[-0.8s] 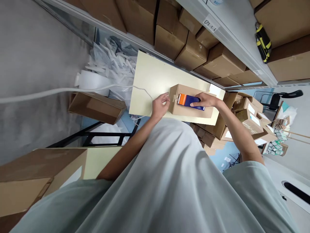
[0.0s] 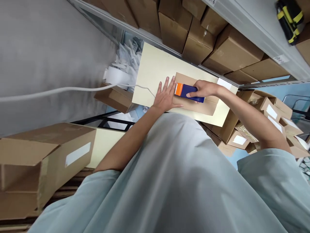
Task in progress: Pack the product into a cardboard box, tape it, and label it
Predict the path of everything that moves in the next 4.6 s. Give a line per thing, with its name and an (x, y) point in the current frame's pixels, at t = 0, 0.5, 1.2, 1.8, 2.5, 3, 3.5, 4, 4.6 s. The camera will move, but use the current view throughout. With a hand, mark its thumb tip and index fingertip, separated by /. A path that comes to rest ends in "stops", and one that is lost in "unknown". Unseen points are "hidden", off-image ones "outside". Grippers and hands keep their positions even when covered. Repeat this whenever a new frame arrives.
orange and blue tape dispenser: (189, 92) (240, 106) (228, 106) (227, 103) outside outside stops
left hand: (186, 106)/(177, 80) (185, 104)/(173, 80) (196, 105)/(185, 80) (218, 114)/(218, 93) (245, 54)/(243, 19) (196, 82)/(190, 67) (189, 91)/(170, 76) (184, 84)/(177, 80) (171, 87)/(167, 85)
right hand: (185, 101)/(194, 99) (241, 110)/(243, 113) (224, 110)/(228, 110) (220, 107)/(221, 104) outside (222, 55)/(233, 38) (216, 95)/(219, 94) (221, 96)/(218, 93) (217, 107)/(212, 105)

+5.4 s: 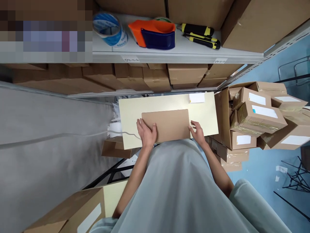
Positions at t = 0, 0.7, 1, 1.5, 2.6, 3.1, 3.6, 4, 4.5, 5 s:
white shipping label: (197, 98) (197, 98) (197, 98) (197, 98) (196, 96) (207, 97) (209, 102) (214, 106) (181, 116) (158, 147)
left hand: (154, 124)/(143, 118) (190, 108)/(185, 100) (187, 110)/(187, 106) (187, 110)/(187, 108) (191, 111)/(191, 103) (199, 105)/(202, 98) (199, 107)/(200, 99) (209, 106)/(207, 106) (180, 126)/(179, 127) (148, 149)/(152, 143)
right hand: (190, 126)/(189, 121) (197, 106)/(195, 104) (194, 103)/(192, 101) (192, 101)/(191, 102) (199, 96)/(196, 97) unknown

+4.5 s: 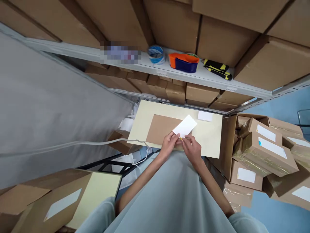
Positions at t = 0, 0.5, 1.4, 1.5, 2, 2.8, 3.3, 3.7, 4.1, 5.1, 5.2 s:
white shipping label: (185, 126) (154, 148) (134, 161) (133, 160) (145, 148) (141, 137) (138, 138) (134, 153) (129, 149) (162, 140) (163, 143)
label backing paper: hidden hidden hidden hidden hidden hidden hidden hidden hidden (116, 135) (92, 126)
left hand: (181, 133)/(180, 135) (146, 145)/(152, 142) (123, 150)/(131, 153) (124, 149)/(132, 152) (134, 158)/(140, 157) (123, 152)/(130, 150) (121, 151)/(125, 152) (125, 152)/(129, 152) (129, 154)/(131, 156) (107, 136)/(106, 137) (97, 132)/(98, 132)
right hand: (182, 141)/(179, 140) (159, 144)/(162, 144) (139, 156)/(148, 159) (138, 156)/(147, 159) (146, 150)/(154, 156) (135, 145)/(146, 151) (134, 146)/(145, 152) (136, 148)/(145, 146) (129, 154)/(134, 155) (170, 148)/(172, 150) (167, 148)/(169, 150)

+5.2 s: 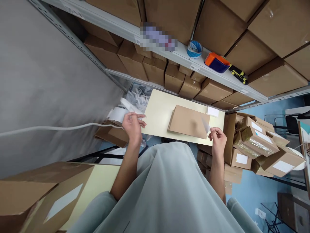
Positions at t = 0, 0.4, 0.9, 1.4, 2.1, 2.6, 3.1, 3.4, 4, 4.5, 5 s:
white shipping label: (205, 126) (190, 125) (188, 120) (184, 122) (189, 129) (194, 129) (193, 132) (193, 133) (194, 135) (195, 136) (187, 137)
label backing paper: (131, 107) (92, 99) hidden hidden hidden hidden hidden hidden hidden hidden hidden
left hand: (136, 113)/(134, 113) (149, 106)/(137, 95) (182, 119)/(182, 121) (180, 121)/(176, 123) (182, 123)/(180, 126) (179, 124)/(179, 125) (177, 126)/(180, 131) (176, 129)/(181, 131) (177, 130)/(182, 136) (181, 131)/(185, 132) (189, 134)/(186, 130)
right hand: (211, 129)/(210, 131) (198, 127)/(197, 130) (188, 132)/(186, 134) (189, 132)/(188, 133) (196, 130)/(195, 133) (200, 132)/(199, 136) (199, 135)/(199, 138) (198, 137)/(198, 140) (200, 139)/(200, 141) (201, 139)/(200, 142) (194, 144)/(191, 144)

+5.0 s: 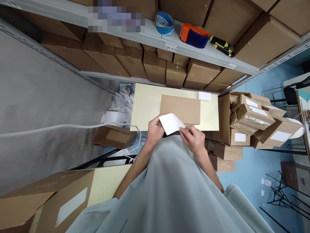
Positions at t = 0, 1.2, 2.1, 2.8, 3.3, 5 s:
white shipping label: (171, 124) (180, 110) stops
left hand: (173, 121)/(170, 118) (176, 108)/(176, 112) (176, 107)/(173, 109) (177, 109)/(174, 110) (175, 118)/(174, 112) unknown
right hand: (181, 130)/(178, 131) (186, 110)/(185, 112) (185, 111)/(185, 112) (184, 108)/(187, 112) (184, 119)/(188, 114) (185, 102)/(187, 107)

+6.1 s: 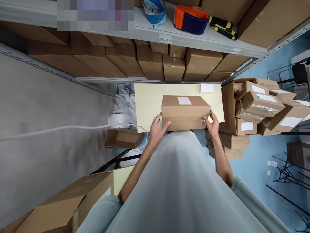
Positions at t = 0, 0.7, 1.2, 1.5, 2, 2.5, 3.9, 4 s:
long brown cardboard box: (186, 113) (181, 112) (181, 111) (181, 111) (182, 113) (184, 112) (248, 104) (284, 108)
left hand: (168, 121)/(161, 112) (164, 111)/(160, 106) (176, 110)/(162, 106) (178, 110)/(163, 106) (160, 118)/(164, 119) (170, 115)/(165, 109) (258, 113)/(270, 100) (264, 118)/(276, 106)
right hand: (203, 116)/(207, 109) (200, 108)/(202, 102) (200, 107)/(201, 102) (199, 107)/(202, 103) (195, 124)/(198, 117) (205, 110)/(205, 108) (237, 118)/(229, 118) unknown

